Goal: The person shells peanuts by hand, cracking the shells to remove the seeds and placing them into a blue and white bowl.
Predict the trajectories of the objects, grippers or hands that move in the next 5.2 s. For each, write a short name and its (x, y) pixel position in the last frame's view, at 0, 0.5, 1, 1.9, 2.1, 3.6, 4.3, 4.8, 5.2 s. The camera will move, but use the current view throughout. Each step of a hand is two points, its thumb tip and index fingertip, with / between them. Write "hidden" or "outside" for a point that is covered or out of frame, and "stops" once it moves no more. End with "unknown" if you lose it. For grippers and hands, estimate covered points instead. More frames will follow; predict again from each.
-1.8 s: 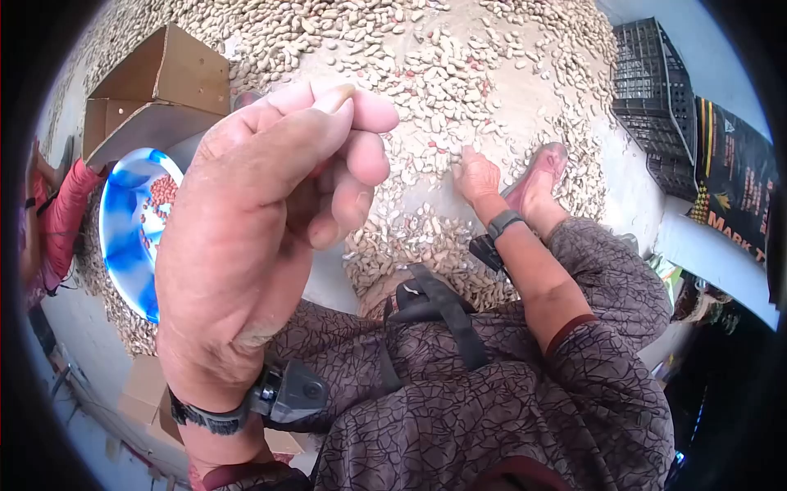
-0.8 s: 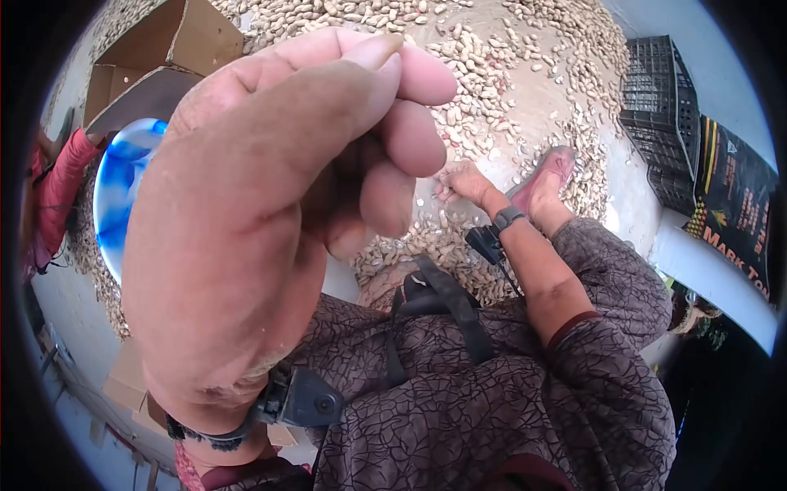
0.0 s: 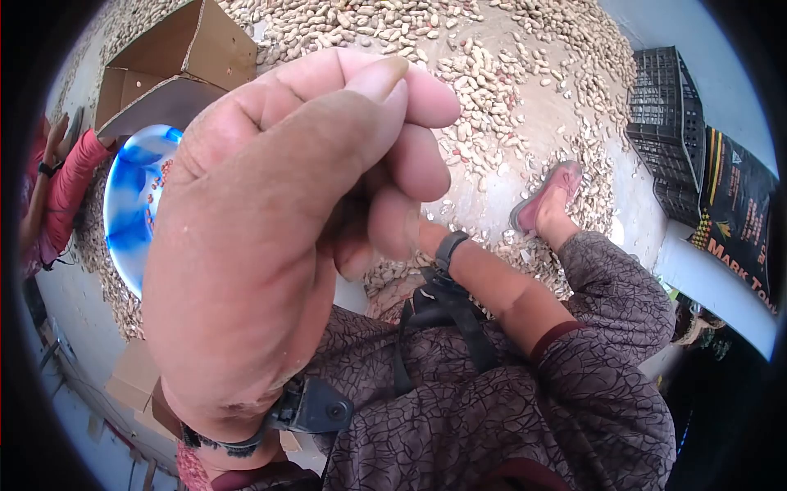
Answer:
handful of unshelled peanuts: hidden hidden hidden (545, 219) (591, 266) hidden hidden (619, 172) (620, 200)
peanut pod: hidden hidden hidden (533, 189) (599, 217) (601, 115) (593, 128) (612, 116) (600, 122)
left hand: (430, 27)/(470, 101) (258, 42)/(349, 68) (280, 52)/(369, 74) (561, 219)/(558, 176) (607, 256)/(613, 206) (589, 91)/(597, 117) (600, 134)/(602, 136) (613, 127)/(603, 146) (595, 135)/(594, 144)
right hand: (386, 227)/(370, 211) (423, 145)/(428, 136) (392, 228)/(391, 223) (553, 132)/(531, 195) (637, 161)/(584, 229) (634, 100)/(596, 125) (616, 106)/(604, 114) (633, 99)/(608, 121) (637, 125)/(607, 145)

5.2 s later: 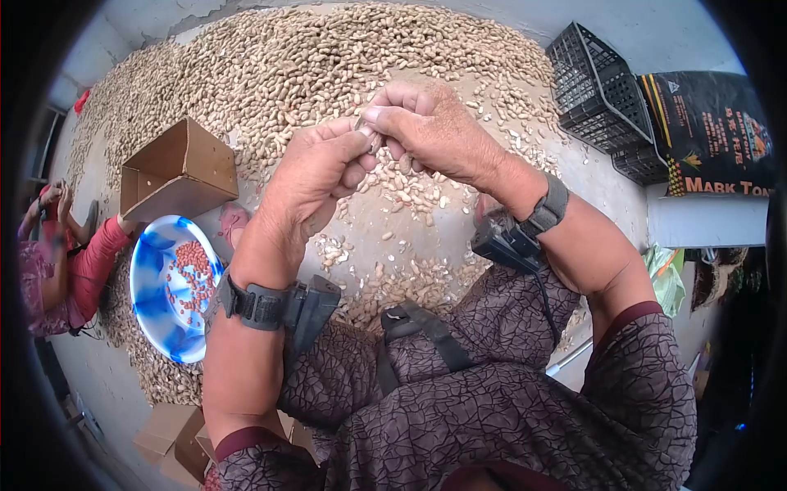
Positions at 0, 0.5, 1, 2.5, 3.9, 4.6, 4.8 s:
left hand: (373, 134)/(379, 140) (367, 140)/(373, 143) (365, 142)/(374, 148) (354, 185)/(367, 193) (389, 122)/(388, 115) (364, 101)/(379, 111) (363, 99)/(377, 101)
right hand: (374, 113)/(381, 135) (364, 122)/(379, 132) (360, 126)/(371, 133) (416, 185)/(431, 186) (413, 102)/(414, 109) (415, 105)/(411, 120) (410, 110)/(406, 115)

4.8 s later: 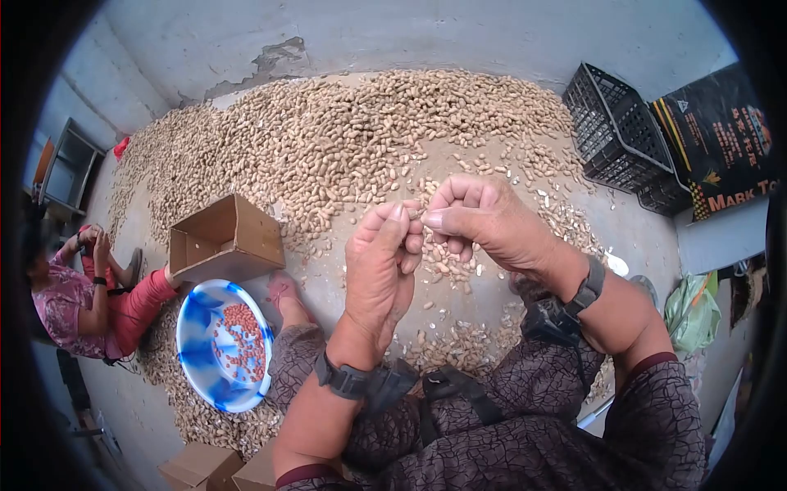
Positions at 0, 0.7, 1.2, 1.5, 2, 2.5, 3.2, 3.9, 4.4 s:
peanut pod: (418, 217) (427, 218) (426, 217) (429, 219) (431, 226) (435, 230) (419, 231) (411, 230) (417, 238)
left hand: (398, 207)/(410, 205) (418, 220)/(420, 211) (421, 225)/(422, 212) (427, 229)/(431, 220) (428, 232)/(442, 222) (433, 237)/(442, 238) (405, 225)/(416, 227) (400, 223)/(412, 214) (413, 231)/(428, 244)
right hand: (438, 219)/(436, 221) (440, 216)/(437, 225) (440, 215)/(437, 223) (443, 219)/(439, 220) (444, 221)/(438, 225) (441, 224)/(441, 229) (429, 220)/(430, 229) (420, 227)/(419, 234) (430, 237)/(436, 235)

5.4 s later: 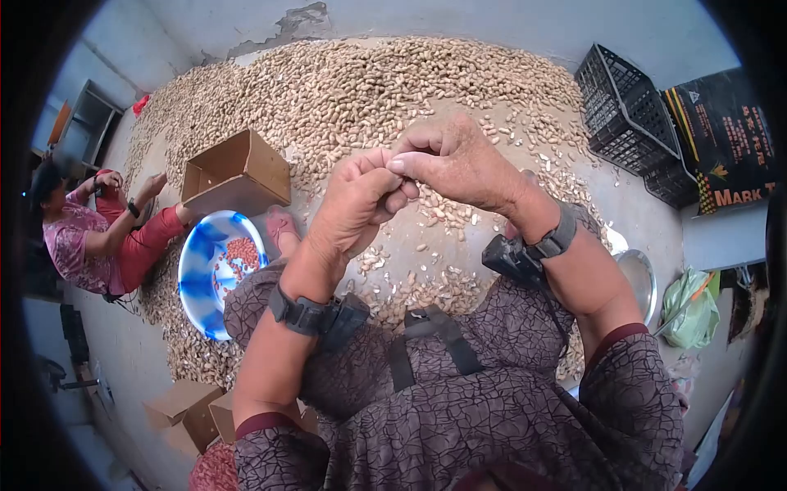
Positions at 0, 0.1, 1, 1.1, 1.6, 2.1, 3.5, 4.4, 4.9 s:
peanut pod: hidden hidden hidden (405, 197) (379, 166) (375, 168) (387, 177) (385, 188) (379, 190)
left hand: (398, 176)/(411, 171) (391, 185)/(406, 176) (400, 199)/(406, 197) (396, 195)/(401, 194) (370, 174)/(377, 169) (368, 166)/(378, 169) (385, 177)/(399, 182) (377, 184)/(388, 192) (370, 182)/(383, 196)
right hand: (401, 161)/(406, 171) (396, 167)/(403, 175) (394, 168)/(407, 207) (391, 167)/(400, 204) (384, 172)/(387, 171) (385, 168)/(385, 168) (391, 170)/(393, 177) (394, 180)/(395, 191) (386, 189)/(386, 186)

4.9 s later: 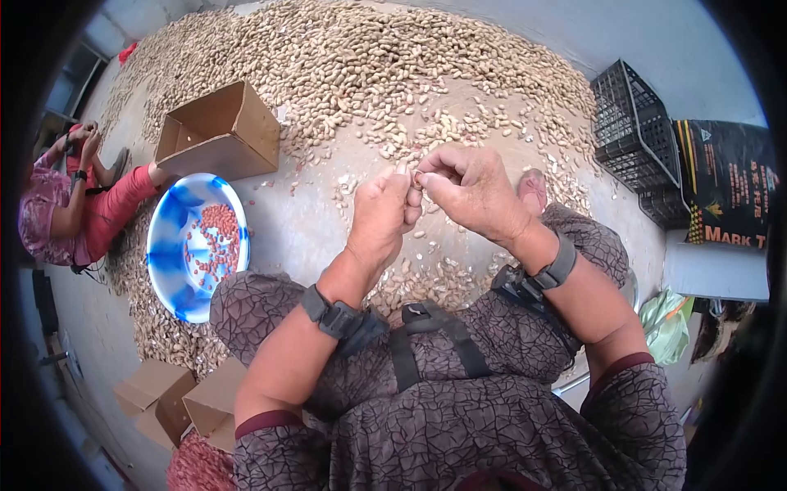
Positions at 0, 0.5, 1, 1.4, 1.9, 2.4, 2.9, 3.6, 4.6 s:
peanut pod: hidden hidden (435, 185) (413, 175) (395, 180) (403, 183) (405, 181) (410, 186) (413, 193)
left hand: (404, 166)/(417, 184) (406, 170)/(418, 188) (427, 185)/(434, 187) (410, 177)/(417, 177) (389, 179)/(396, 181) (403, 185)/(409, 186) (404, 183)/(411, 193) (407, 184)/(415, 193) (403, 182)/(407, 197)
right hand: (427, 179)/(424, 174) (432, 187)/(428, 182) (445, 175)/(442, 179) (423, 170)/(426, 176) (401, 175)/(405, 178) (407, 183)/(416, 192) (414, 183)/(411, 198) (419, 189)/(410, 206) (417, 187)/(414, 197)

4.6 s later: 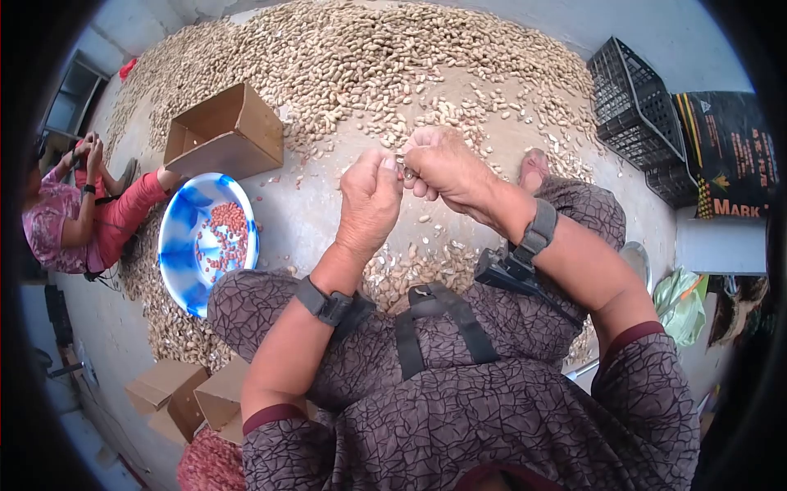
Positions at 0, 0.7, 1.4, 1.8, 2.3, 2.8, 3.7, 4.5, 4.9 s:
handful of red peanut kernels: hidden hidden hidden (291, 145) (296, 130) (287, 121) (286, 117) hidden hidden
peanut pod: (403, 166) (393, 162) (382, 176) hidden hidden hidden hidden hidden hidden
left hand: (393, 156)/(398, 171) (393, 169)/(396, 172) (373, 178)/(386, 179) (292, 106)/(311, 123) (302, 100)/(319, 105) (289, 91)/(310, 94) (286, 85)/(307, 90) (368, 103)/(384, 105) (382, 106)/(398, 110)
right hand: (406, 160)/(405, 170) (406, 156)/(405, 164) (390, 166)/(384, 168) (393, 177)/(417, 178) (423, 221)/(430, 212) (419, 226)/(423, 219) (387, 220)/(389, 227) (394, 98)/(396, 115) (398, 100)/(388, 107)

